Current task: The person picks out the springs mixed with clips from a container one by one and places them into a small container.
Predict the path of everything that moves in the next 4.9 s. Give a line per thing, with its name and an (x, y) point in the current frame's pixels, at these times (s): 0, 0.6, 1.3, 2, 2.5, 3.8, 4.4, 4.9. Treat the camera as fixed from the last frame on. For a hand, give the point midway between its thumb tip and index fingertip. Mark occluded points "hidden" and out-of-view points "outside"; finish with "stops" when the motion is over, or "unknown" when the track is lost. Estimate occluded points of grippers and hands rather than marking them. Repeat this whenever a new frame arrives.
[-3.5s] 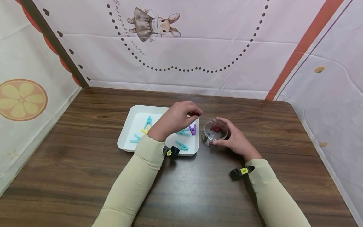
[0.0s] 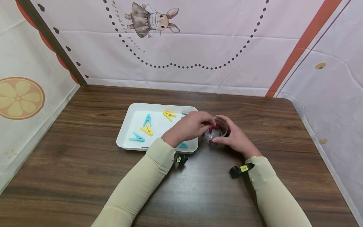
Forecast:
left hand: (211, 126) (209, 123) (206, 122) (200, 120) (194, 118) (179, 118) (173, 124) (168, 129)

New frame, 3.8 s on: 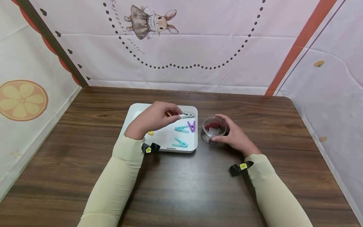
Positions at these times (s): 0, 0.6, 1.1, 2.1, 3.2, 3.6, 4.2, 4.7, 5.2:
black spring: (147, 147) (147, 147) (147, 147) (147, 147) (147, 147) (147, 147) (150, 146) (154, 142) (156, 138)
left hand: (178, 117) (172, 124) (168, 129) (163, 141) (151, 146) (143, 147) (146, 146) (150, 144) (153, 139)

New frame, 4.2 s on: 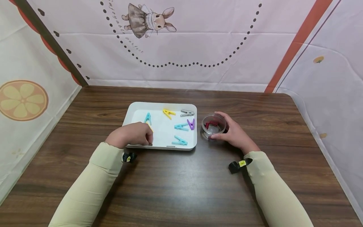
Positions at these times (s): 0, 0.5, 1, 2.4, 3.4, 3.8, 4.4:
black spring: (149, 144) (153, 140) (155, 136) (162, 129) (174, 128) (177, 129) (185, 129)
left hand: (144, 144) (148, 142) (151, 137) (161, 131) (173, 131) (176, 131) (184, 131)

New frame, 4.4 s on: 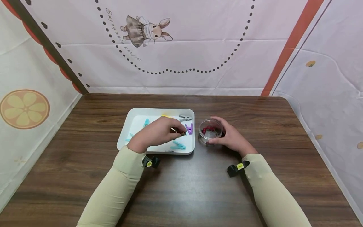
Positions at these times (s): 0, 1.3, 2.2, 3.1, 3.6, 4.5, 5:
black spring: (183, 134) (193, 133) (200, 131) (205, 131) stops
left hand: (182, 136) (193, 135) (199, 132) (206, 131) (206, 132) (204, 131) (199, 131)

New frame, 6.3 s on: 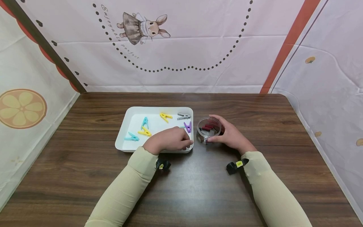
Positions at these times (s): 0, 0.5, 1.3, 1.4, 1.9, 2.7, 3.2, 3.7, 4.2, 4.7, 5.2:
black spring: (168, 149) (168, 149) (168, 149) (168, 149) (168, 149) (170, 146) (169, 143) (169, 139) (170, 134) (173, 129) (175, 128)
left hand: (185, 146) (182, 147) (166, 148) (165, 149) (165, 149) (166, 148) (165, 143) (167, 140) (168, 136) (171, 131) (173, 128)

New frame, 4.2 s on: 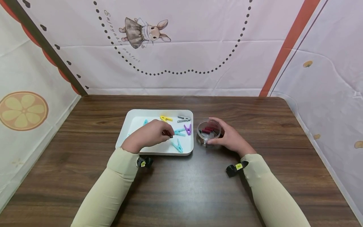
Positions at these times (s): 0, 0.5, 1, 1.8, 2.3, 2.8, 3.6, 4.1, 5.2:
black spring: (171, 136) (173, 132) (176, 130) (181, 129) (184, 129) (188, 128) (193, 129) (197, 130) (201, 131)
left hand: (169, 138) (171, 133) (174, 131) (180, 130) (183, 130) (187, 130) (193, 131) (196, 131) (199, 132)

